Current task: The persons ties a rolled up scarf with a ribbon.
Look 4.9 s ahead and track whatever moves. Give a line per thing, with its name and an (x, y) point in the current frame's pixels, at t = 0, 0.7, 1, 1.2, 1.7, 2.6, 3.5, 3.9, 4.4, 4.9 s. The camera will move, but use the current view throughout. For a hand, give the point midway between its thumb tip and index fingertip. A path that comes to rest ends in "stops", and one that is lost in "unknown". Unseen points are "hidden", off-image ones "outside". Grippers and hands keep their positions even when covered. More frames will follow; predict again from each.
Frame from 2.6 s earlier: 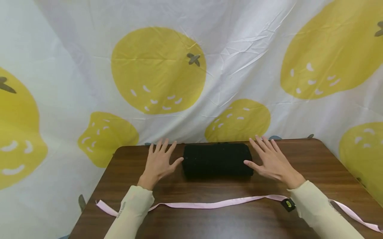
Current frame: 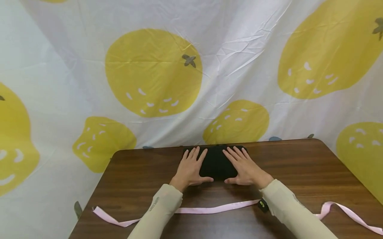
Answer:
left hand: (211, 161) (207, 162) (207, 159) (206, 158) (206, 158) (205, 157) (198, 155) (195, 154) (196, 153) (199, 153)
right hand: (225, 163) (225, 163) (226, 161) (226, 160) (228, 156) (230, 155) (230, 156) (229, 159) (227, 163) (228, 170)

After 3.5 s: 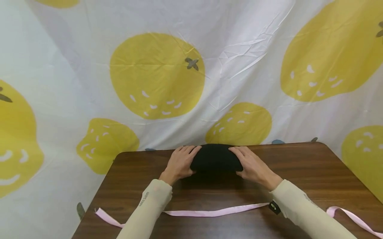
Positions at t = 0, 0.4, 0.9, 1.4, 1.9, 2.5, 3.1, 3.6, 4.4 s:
rolled black scarf: (215, 159) (214, 160) (216, 161) (217, 166) (218, 171) (221, 178) (219, 189) (220, 196) (220, 201)
left hand: (200, 157) (198, 156) (198, 155) (201, 156) (204, 158) (212, 163) (212, 172) (212, 179) (212, 185)
right hand: (232, 159) (232, 161) (230, 165) (230, 172) (226, 179) (223, 193) (215, 209) (215, 203) (209, 224)

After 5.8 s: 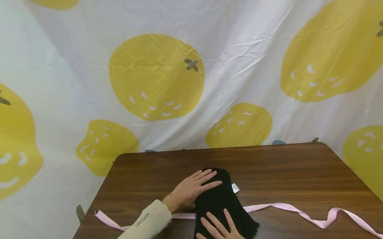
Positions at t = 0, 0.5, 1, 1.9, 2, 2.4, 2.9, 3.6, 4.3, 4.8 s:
right hand: (201, 238) (200, 238) (200, 238) (211, 223) (216, 213) (236, 187) (245, 187) (248, 197) (248, 202) (250, 203)

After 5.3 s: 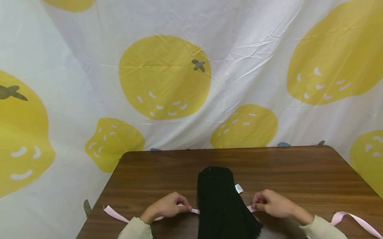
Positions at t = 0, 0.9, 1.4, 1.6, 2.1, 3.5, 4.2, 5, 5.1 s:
pink satin ribbon: (251, 208) (254, 210) (250, 204) (249, 203) (247, 195) (238, 188) (230, 188) (223, 184) (222, 184)
left hand: (192, 205) (193, 200) (195, 196) (195, 195) (194, 193) (206, 187) (213, 187) (219, 185) (219, 183)
right hand: (252, 202) (262, 207) (256, 197) (254, 196) (248, 194) (238, 189) (229, 187) (222, 184) (221, 184)

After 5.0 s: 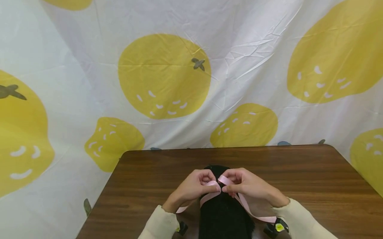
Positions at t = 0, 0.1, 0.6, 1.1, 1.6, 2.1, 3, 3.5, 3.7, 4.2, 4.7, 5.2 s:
left hand: (219, 184) (219, 182) (223, 177) (223, 175) (220, 172) (216, 170) (206, 160) (202, 160) (200, 160) (191, 161) (182, 162) (173, 164)
right hand: (222, 183) (221, 183) (220, 183) (218, 182) (220, 180) (222, 177) (225, 175) (228, 172) (231, 171) (239, 169) (248, 168) (258, 169)

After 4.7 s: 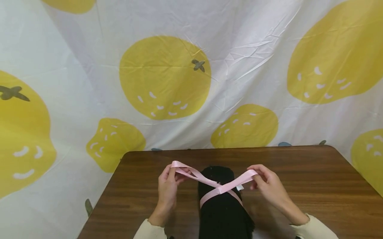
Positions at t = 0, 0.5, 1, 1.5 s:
left hand: (182, 163) (174, 165) (165, 168) (156, 169)
right hand: (248, 169) (259, 169) (268, 169) (273, 174)

